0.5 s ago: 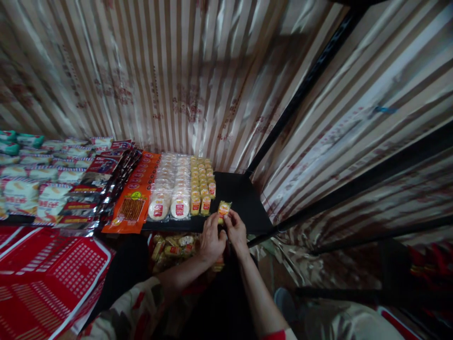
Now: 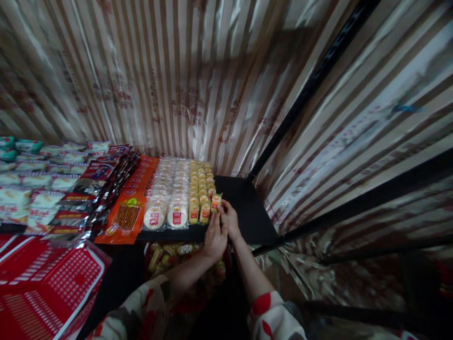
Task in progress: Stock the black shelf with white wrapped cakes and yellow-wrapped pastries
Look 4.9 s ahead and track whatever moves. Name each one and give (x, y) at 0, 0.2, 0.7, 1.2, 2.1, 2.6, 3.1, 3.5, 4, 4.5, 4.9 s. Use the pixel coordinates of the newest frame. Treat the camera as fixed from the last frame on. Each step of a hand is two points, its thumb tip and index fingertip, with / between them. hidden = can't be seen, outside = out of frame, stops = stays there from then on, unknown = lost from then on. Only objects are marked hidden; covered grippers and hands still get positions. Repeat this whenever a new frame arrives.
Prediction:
yellow-wrapped pastry: hidden hidden hidden hidden hidden hidden hidden hidden (217, 242) (220, 209) (216, 208)
left hand: (224, 226)/(218, 213) (222, 225)/(216, 212) (222, 225)/(216, 210) (221, 222)/(215, 211) (187, 256)/(193, 250) unknown
right hand: (218, 206)/(218, 202) (216, 205)/(217, 200) (216, 206)/(216, 200) (215, 206)/(214, 203) (213, 233)/(211, 228) (164, 263)/(159, 260) unknown

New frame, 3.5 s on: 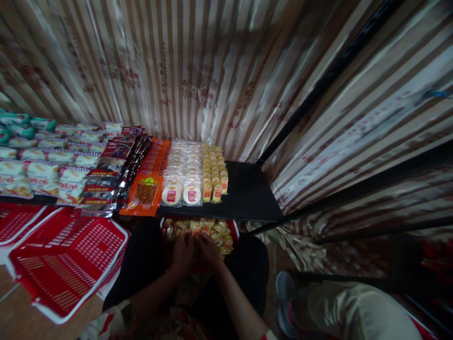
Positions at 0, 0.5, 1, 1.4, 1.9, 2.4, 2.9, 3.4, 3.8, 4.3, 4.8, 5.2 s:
yellow-wrapped pastry: hidden (231, 218) (233, 190) (229, 189) stops
left hand: (190, 236)/(191, 233) (221, 229)/(226, 219) (225, 211)/(227, 198) (219, 210)/(223, 197) (219, 210)/(223, 197) (216, 216)/(224, 206) (193, 232)/(195, 234) (194, 237)/(198, 238) (200, 233)/(204, 230) (201, 232)/(207, 230) (200, 239)/(207, 235) (205, 242)/(206, 232)
right hand: (195, 235)/(193, 238) (230, 223)/(230, 219) (232, 195)/(232, 193) (229, 193)/(228, 190) (227, 193)/(228, 187) (226, 194)/(230, 188) (210, 223)/(205, 224) unknown

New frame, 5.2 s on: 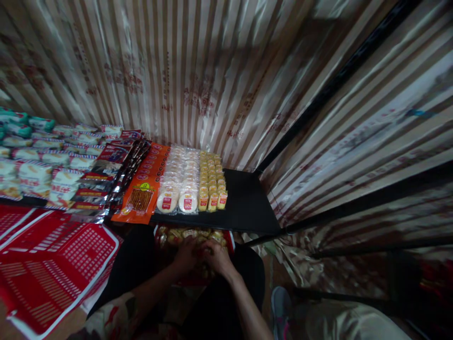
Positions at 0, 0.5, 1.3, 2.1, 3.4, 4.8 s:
yellow-wrapped pastry: (203, 245) (206, 241) (227, 210) (223, 204) stops
left hand: (198, 253)/(200, 242) (205, 245)/(203, 243) (216, 230)/(223, 218) (215, 228)/(223, 212) (192, 240)/(196, 243) (174, 248)/(179, 239)
right hand: (208, 252)/(200, 250) (211, 240)/(216, 227) (228, 212)/(231, 205) (224, 209)/(227, 199) (224, 214)/(232, 210) (193, 244)/(189, 241)

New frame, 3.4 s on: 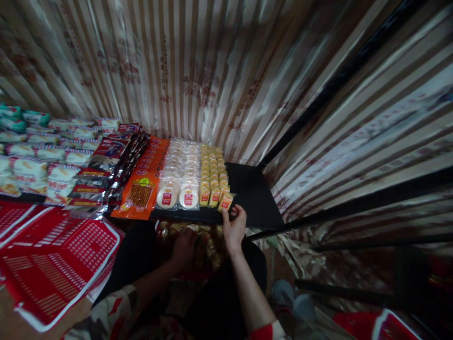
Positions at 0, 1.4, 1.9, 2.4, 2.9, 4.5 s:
yellow-wrapped pastry: hidden hidden hidden hidden (199, 240) (240, 237)
left hand: (194, 235)/(198, 238) (176, 243)/(181, 234) (172, 240)/(177, 236) (187, 245)/(184, 241) (194, 246)/(195, 240) (234, 251)/(234, 238)
right hand: (226, 210)/(234, 206) (194, 240)/(191, 236) (194, 245)/(190, 240) (192, 242)/(196, 234) (203, 241)/(204, 234) (244, 242)/(243, 229)

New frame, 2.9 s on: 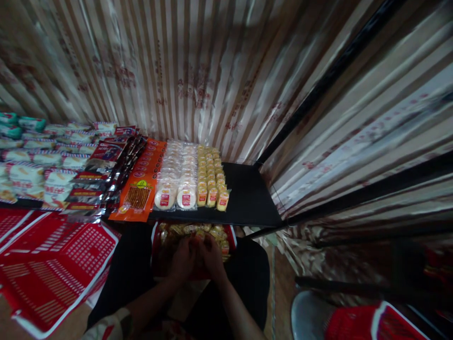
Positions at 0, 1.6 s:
yellow-wrapped pastry: (198, 240) (238, 235)
left hand: (193, 246)/(194, 241) (232, 250)/(232, 237)
right hand: (201, 241)/(203, 234) (242, 240)/(241, 227)

